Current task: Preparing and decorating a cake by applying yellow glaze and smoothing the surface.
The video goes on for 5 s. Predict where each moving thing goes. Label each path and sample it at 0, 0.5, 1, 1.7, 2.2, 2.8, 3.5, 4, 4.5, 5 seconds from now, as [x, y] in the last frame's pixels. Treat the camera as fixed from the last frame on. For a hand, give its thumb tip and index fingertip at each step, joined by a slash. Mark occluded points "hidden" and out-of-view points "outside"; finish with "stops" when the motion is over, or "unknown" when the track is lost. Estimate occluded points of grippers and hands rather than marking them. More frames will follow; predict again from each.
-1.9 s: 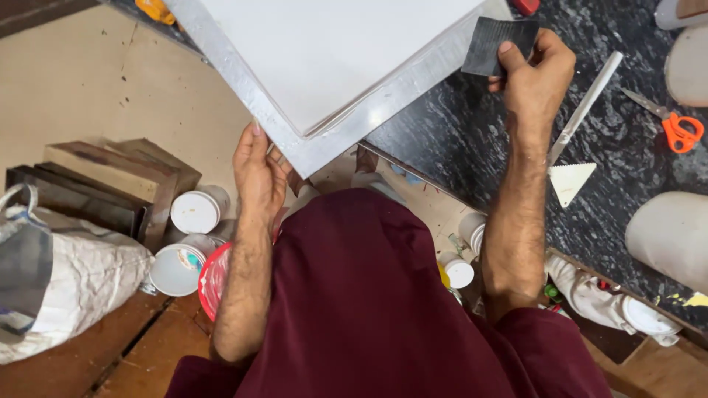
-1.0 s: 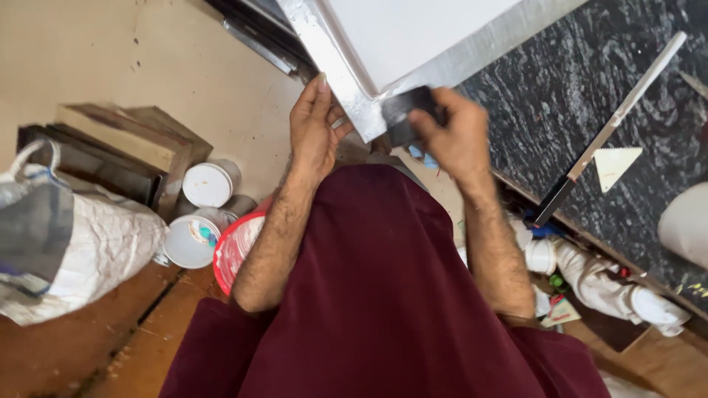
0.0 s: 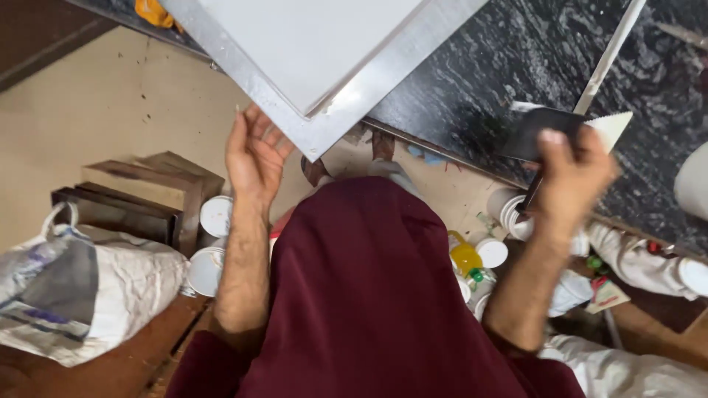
white frosted cake on silver board: [315, 28] [295, 36] [317, 52] [288, 72] [305, 60] [320, 57] [355, 57] [294, 48] [275, 54] [295, 53]
black flexible scraper: [542, 133] [461, 8] [374, 97] [385, 90] [423, 110] [412, 87] [396, 130] [459, 37] [434, 16] [385, 52]
left hand: [237, 116]/[263, 103] [190, 106]/[206, 79] [223, 116]/[233, 90] [239, 137]/[243, 110] [298, 159]/[298, 127] [251, 171]/[245, 106] [334, 182]/[330, 112] [182, 132]/[192, 87] [205, 154]/[207, 101] [236, 154]/[231, 101]
right hand: [551, 139]/[562, 142] outside [374, 88]/[381, 81] [385, 86]/[390, 78] [420, 107]/[427, 99] [411, 81]/[419, 76] [393, 127]/[400, 123] [462, 30]/[473, 19] [434, 5]/outside [383, 47]/[389, 32]

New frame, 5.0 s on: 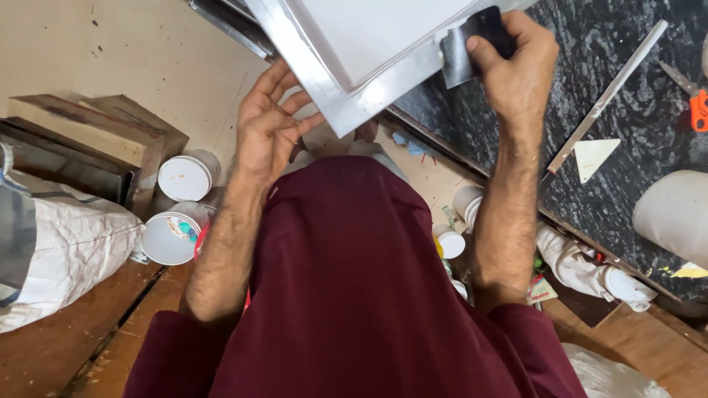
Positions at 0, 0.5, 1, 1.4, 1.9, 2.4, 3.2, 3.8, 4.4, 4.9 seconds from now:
white frosted cake on silver board: [382, 22] outside [444, 15] [443, 0] outside outside outside outside outside outside
black flexible scraper: [473, 46] [448, 135] [561, 218] [635, 272] [517, 59] [414, 121] [469, 45] outside [437, 129] [704, 293]
left hand: [290, 118]/[292, 57] [328, 131]/[327, 79] [341, 172]/[354, 146] [305, 146]/[319, 110] [307, 137]/[312, 75] [331, 139]/[338, 76] [349, 152]/[357, 102] [314, 109]/[316, 71] [326, 109]/[322, 75] [332, 107]/[339, 71]
right hand: [474, 41]/[483, 26] [451, 133]/[458, 127] [681, 330]/outside [623, 279]/[644, 271] [519, 61]/[530, 55] [420, 122]/[430, 116] [621, 299]/[645, 284] [500, 8]/[500, 23] [439, 152]/[444, 150] [670, 310]/[707, 301]

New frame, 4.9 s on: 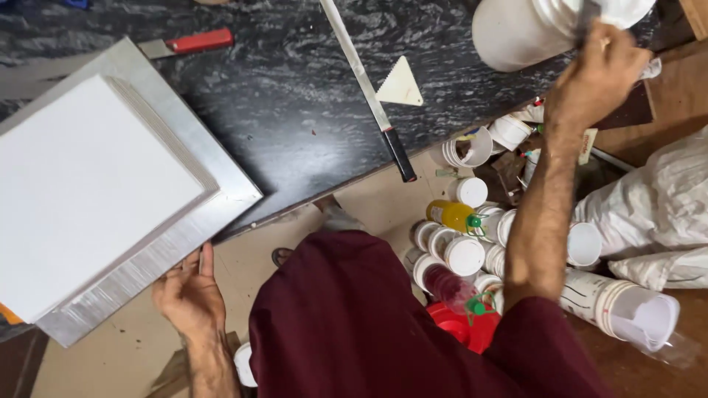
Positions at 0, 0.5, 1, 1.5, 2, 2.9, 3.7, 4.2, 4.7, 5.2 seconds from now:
white frosted cake on silver board: [94, 197] [80, 195] [135, 86] stops
black flexible scraper: [586, 20] [484, 10] hidden hidden hidden hidden hidden outside hidden hidden
long palette knife with black handle: [361, 75] [361, 75] [347, 66] hidden hidden [266, 304] [367, 45] [410, 43] stops
orange cloth: [9, 315] [9, 315] [9, 315] [23, 248] [127, 328] [108, 358] [346, 216] [440, 149] [450, 173] [514, 194]
left hand: [183, 269]/[168, 242] [202, 264]/[173, 247] [234, 269]/[211, 254] [69, 231]/[21, 248] [129, 301]/[139, 285] [108, 355]/[112, 341] [334, 188]/[333, 175] [453, 161]/[433, 134] [411, 141]/[419, 140] [453, 163]/[460, 151]
right hand: [586, 61]/[595, 23] [467, 65]/[469, 69] [383, 151]/[382, 125] unknown

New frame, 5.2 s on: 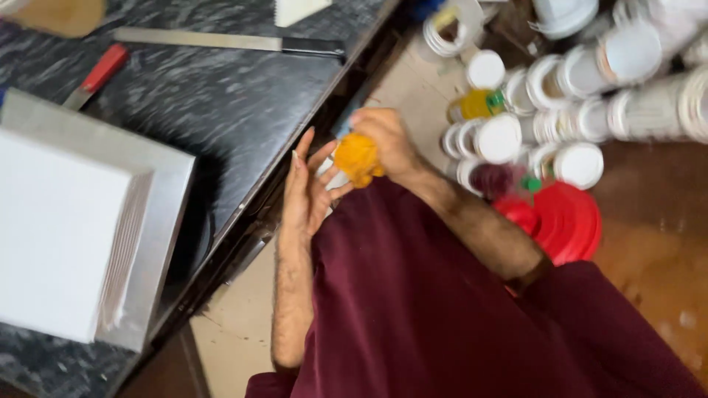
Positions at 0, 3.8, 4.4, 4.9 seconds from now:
orange cloth: [358, 158] hidden hidden outside
small white bucket of yellow glaze: hidden [484, 137] [462, 125] [445, 147]
round white bucket lid: hidden [488, 147] [466, 126] [457, 148]

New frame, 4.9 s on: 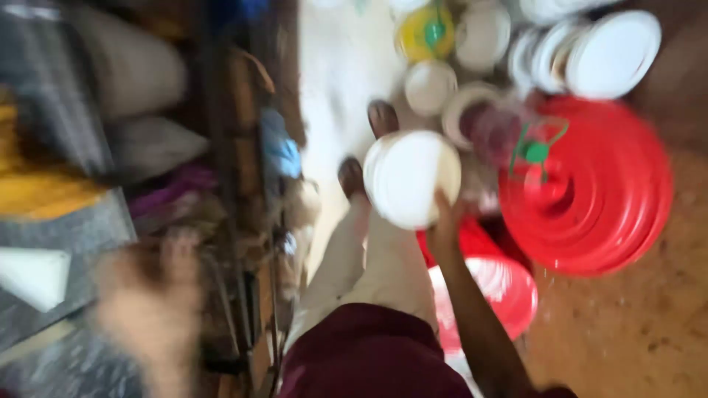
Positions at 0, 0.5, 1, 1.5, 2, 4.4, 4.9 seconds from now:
long palette knife with black handle: hidden [151, 144] [151, 144] [151, 144] outside outside outside
small white bucket of yellow glaze: [404, 179] [245, 355] outside outside outside outside outside
round white bucket lid: [418, 179] [242, 377] outside outside stops
left hand: [180, 243]/[143, 255] [202, 374]/[158, 352] outside outside outside outside unknown
right hand: [436, 189]/[440, 178] outside/[220, 362] outside [13, 355]/[16, 325] outside outside outside

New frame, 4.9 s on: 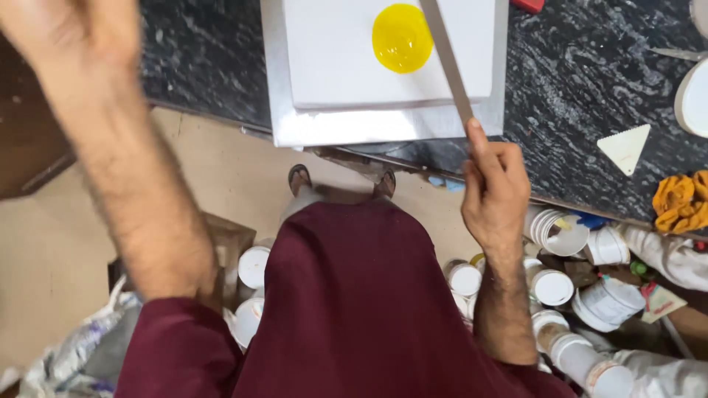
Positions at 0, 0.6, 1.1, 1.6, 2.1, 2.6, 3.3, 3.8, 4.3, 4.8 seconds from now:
white frosted cake on silver board: [387, 42] [387, 42] [387, 42] [387, 42] [452, 19] [461, 30] [457, 55] [489, 51] [503, 49] [504, 42]
long palette knife with black handle: [456, 83] [490, 105] [502, 107] [484, 75] [489, 80] [494, 93] [565, 104] [558, 112] [501, 107] [500, 95]
right hand: [471, 160]/[473, 122] [468, 194]/[483, 163] [461, 203]/[485, 168] [477, 159]/[493, 124] [498, 152]/[496, 115] [510, 162]/[509, 126] [571, 184]/[570, 148] [563, 174]/[560, 139] [523, 171]/[517, 133] [519, 157]/[517, 120]

